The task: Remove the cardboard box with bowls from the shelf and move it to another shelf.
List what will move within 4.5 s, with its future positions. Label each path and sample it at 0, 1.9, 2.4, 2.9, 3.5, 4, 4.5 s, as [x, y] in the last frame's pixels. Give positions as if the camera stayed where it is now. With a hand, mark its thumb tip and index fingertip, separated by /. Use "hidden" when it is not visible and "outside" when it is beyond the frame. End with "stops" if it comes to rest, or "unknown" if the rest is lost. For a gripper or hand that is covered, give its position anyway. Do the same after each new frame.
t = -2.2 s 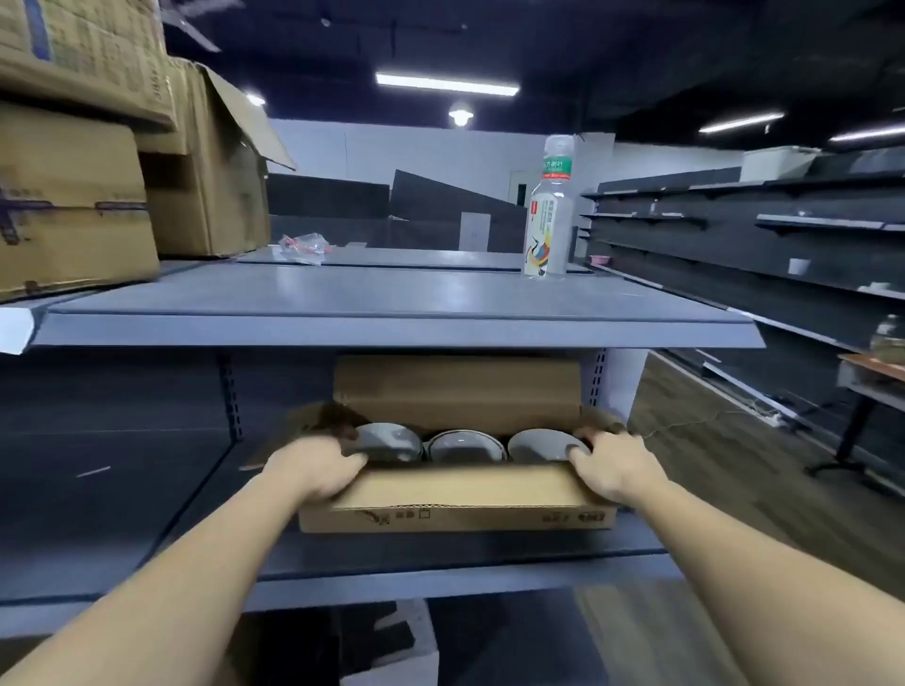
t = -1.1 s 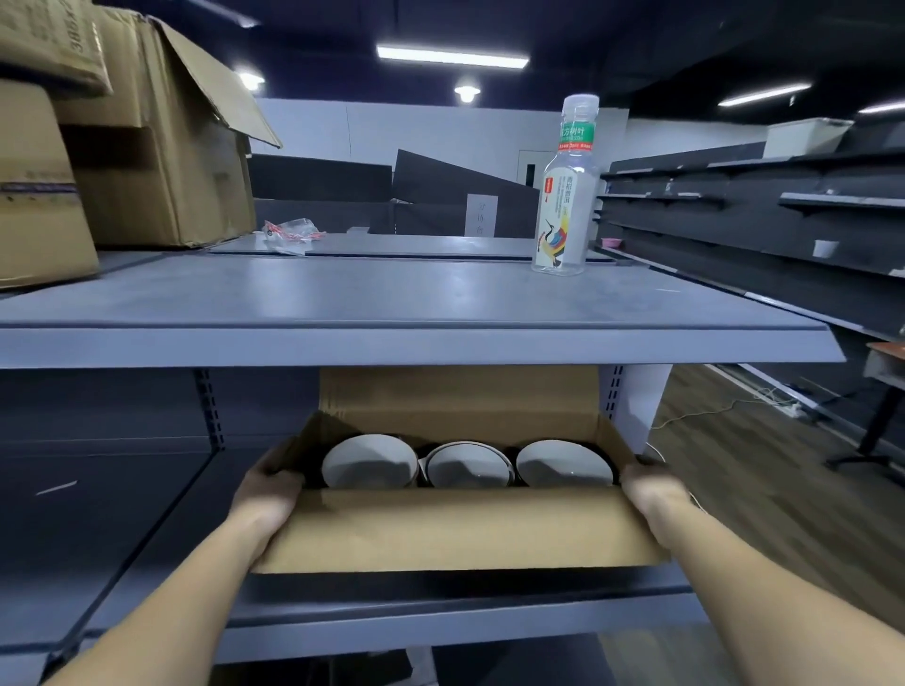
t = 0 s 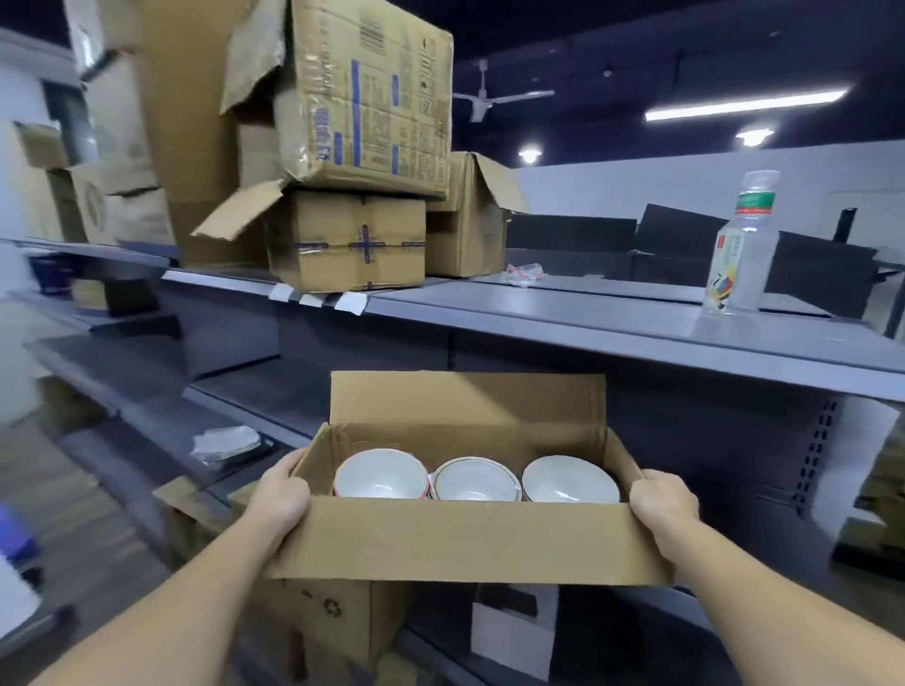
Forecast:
open cardboard box with bowls: [468, 492] outside outside outside outside outside outside
right hand: [648, 496]/[626, 496] [232, 448]/[213, 458] [203, 436]/[185, 442] [175, 408]/[155, 415] [117, 393]/[100, 397] [75, 379]/[60, 384] [52, 357]/[40, 361]

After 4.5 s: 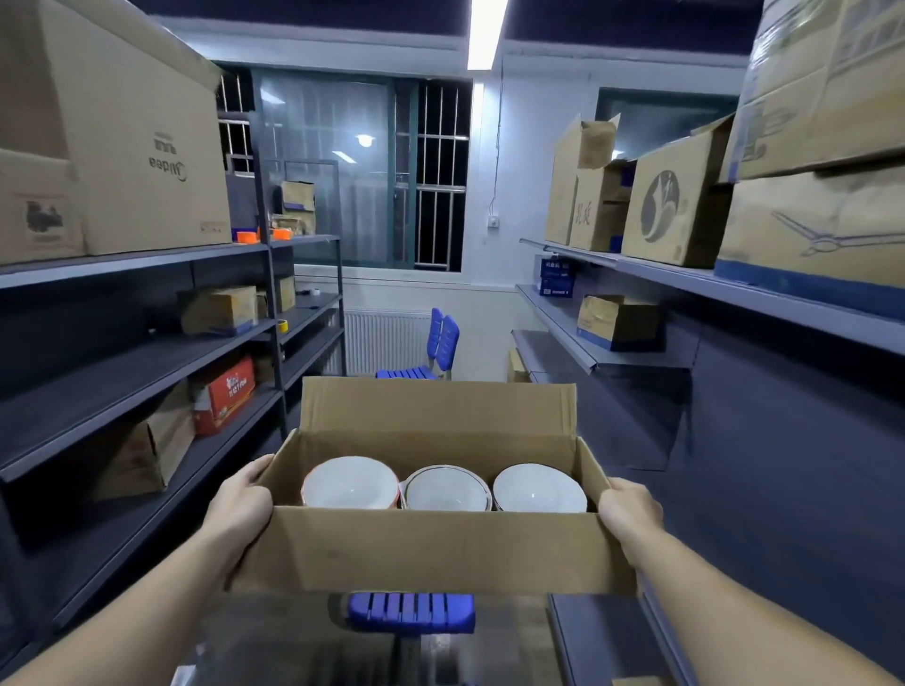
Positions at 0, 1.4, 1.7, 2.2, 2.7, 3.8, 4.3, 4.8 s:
open cardboard box with bowls: [437, 501] [606, 430] [662, 452] [730, 496] [755, 512] [712, 507] [683, 526] [674, 525]
left hand: [249, 500]/[272, 455] [507, 383]/[524, 366] [560, 387]/[581, 373] [627, 395]/[651, 387] [657, 402]/[673, 397] [645, 410]/[663, 406] [628, 439]/[642, 435] [608, 448]/[626, 444]
right hand: [617, 503]/[594, 495] [723, 454]/[734, 447] [788, 490]/[803, 487] [837, 552]/[876, 560] [866, 578]/[892, 579] [759, 542]/[792, 554] [710, 560]/[734, 560] [680, 555]/[695, 553]

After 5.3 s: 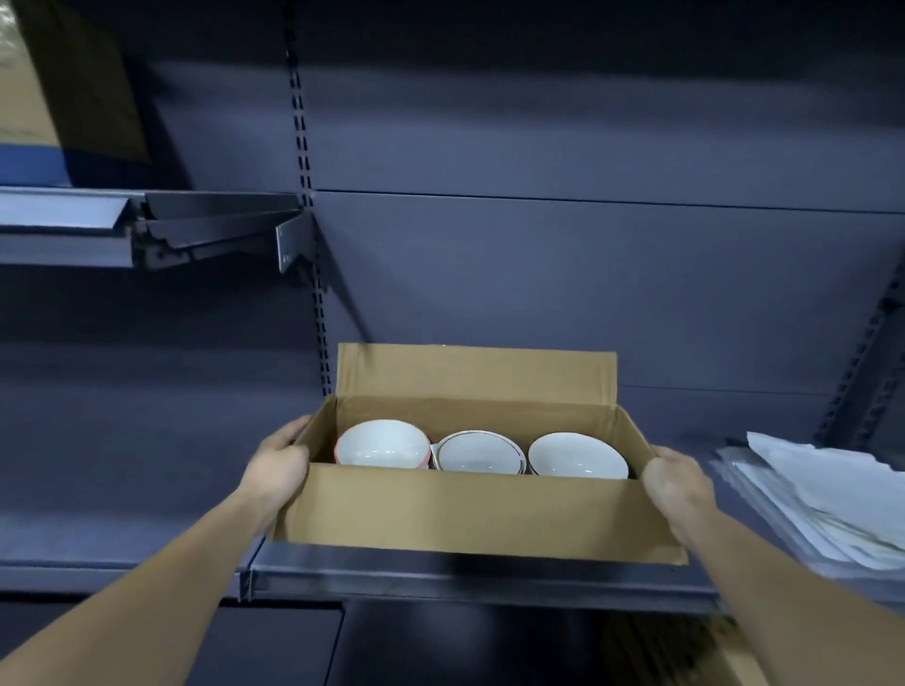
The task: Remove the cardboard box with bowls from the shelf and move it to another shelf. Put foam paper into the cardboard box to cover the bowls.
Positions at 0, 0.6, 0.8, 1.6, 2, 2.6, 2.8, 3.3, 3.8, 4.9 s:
white foam sheet: [837, 489] [837, 489] [837, 489] [837, 489] [837, 489] [861, 495] [854, 493] [857, 500] [765, 422] [438, 363]
left hand: [305, 444]/[325, 415] [324, 436]/[315, 409] [331, 430]/[327, 412] [531, 443]/[529, 438] [699, 447]/[689, 441] [870, 531]/[857, 491] [849, 514]/[854, 505] [848, 465]/[851, 465] [731, 412]/[734, 416] [383, 339]/[385, 341]
right hand: [666, 474]/[639, 453] [643, 440]/[642, 429] [641, 437]/[637, 425] [714, 448]/[702, 436] [880, 481]/[853, 478] outside outside/[902, 509] outside [881, 411]/[864, 413] [474, 365]/[504, 303]

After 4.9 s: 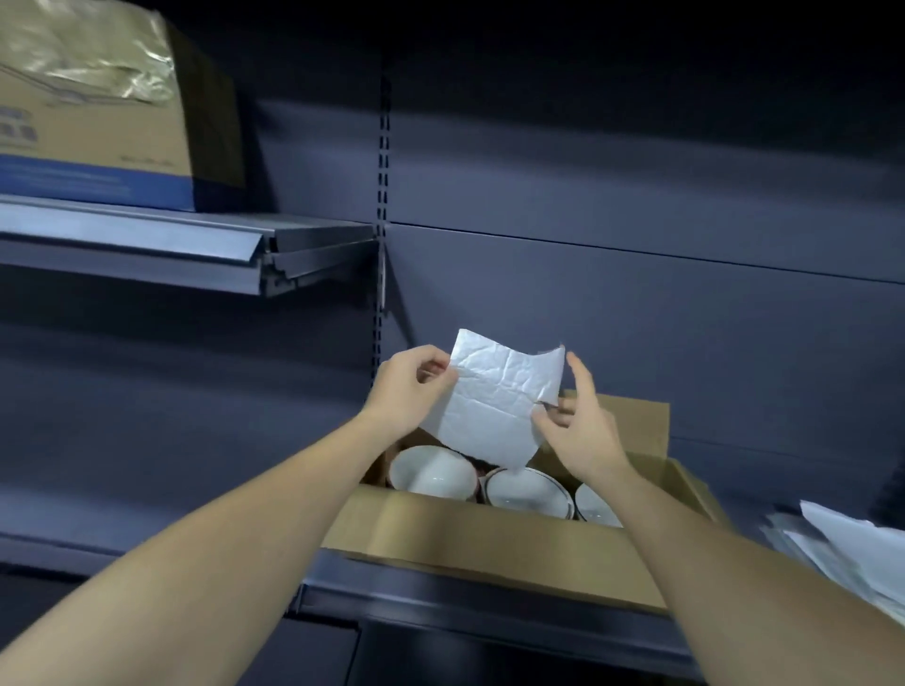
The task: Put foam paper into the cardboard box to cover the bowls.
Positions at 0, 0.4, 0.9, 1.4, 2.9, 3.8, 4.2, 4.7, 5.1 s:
white foam sheet: [495, 397] [450, 414] [444, 455] [445, 459] [432, 477] [430, 477] [430, 476] [444, 473] [412, 462]
left hand: [453, 371]/[454, 373] [406, 376]/[388, 329] [419, 438]/[410, 418] [406, 475]/[414, 422] [427, 454]/[427, 436] [420, 463]/[431, 446] [411, 451]/[422, 442] [454, 457]/[459, 445] [581, 476]/[582, 465]
right hand: [537, 405]/[571, 347] [518, 403]/[527, 351] [495, 448]/[484, 447] [475, 475]/[491, 427] [446, 470]/[444, 449] [438, 467]/[442, 444] [449, 469]/[446, 446] [523, 452]/[520, 460] [643, 471]/[635, 469]

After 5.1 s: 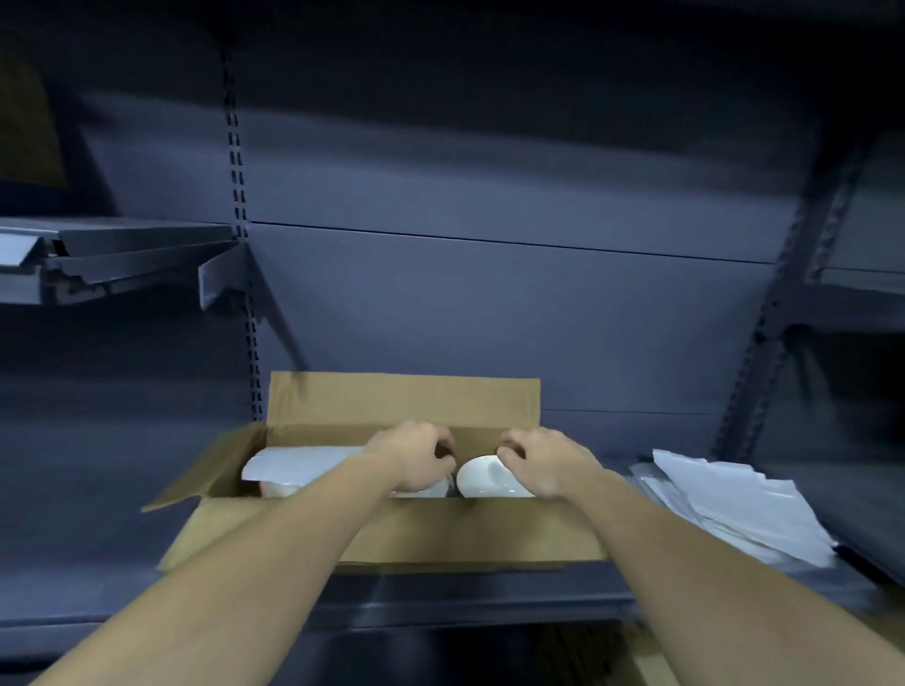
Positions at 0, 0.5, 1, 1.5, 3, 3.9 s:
white foam sheet: [742, 502] [742, 502] [725, 495] [724, 498] [691, 431] [468, 414]
left hand: [449, 455]/[453, 445] [610, 463]/[607, 451] [710, 510]/[714, 484] [698, 511]/[708, 509] [660, 412]/[660, 415] [418, 391]/[429, 369]
right hand: [503, 443]/[501, 442] [662, 468]/[660, 463] [754, 531]/[742, 502] [756, 527]/[740, 512] [748, 442]/[792, 398] [509, 404]/[511, 373]

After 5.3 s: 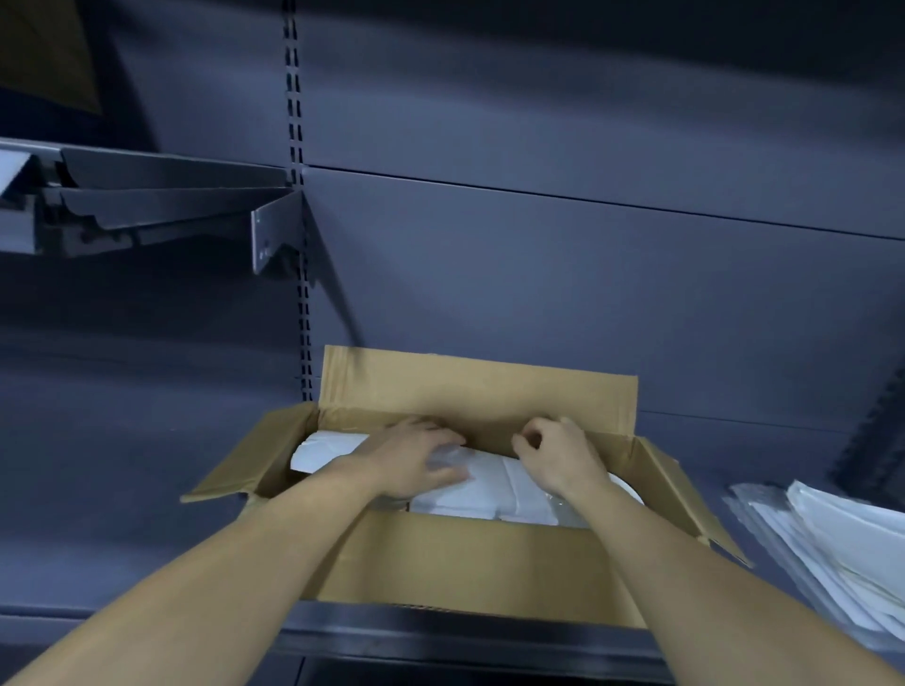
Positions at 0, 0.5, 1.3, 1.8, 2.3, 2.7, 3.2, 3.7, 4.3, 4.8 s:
white foam sheet: [484, 485] [463, 480] [445, 473] [458, 476] [441, 468] [437, 467] [434, 467] [440, 467] [444, 467] [484, 477]
left hand: [471, 468]/[466, 438] [452, 446]/[450, 429] [438, 462]/[439, 443] [446, 452]/[441, 454] [423, 460]/[427, 443] [420, 453]/[419, 440] [411, 465]/[420, 440] [421, 455]/[426, 443] [420, 454]/[424, 448] [454, 444]/[458, 436]
right hand: [516, 433]/[521, 441] [478, 477]/[479, 451] [447, 468]/[450, 447] [460, 481]/[464, 452] [454, 468]/[450, 439] [449, 471]/[448, 445] [452, 471]/[446, 446] [455, 470]/[452, 442] [463, 463]/[457, 442] [519, 446]/[513, 441]

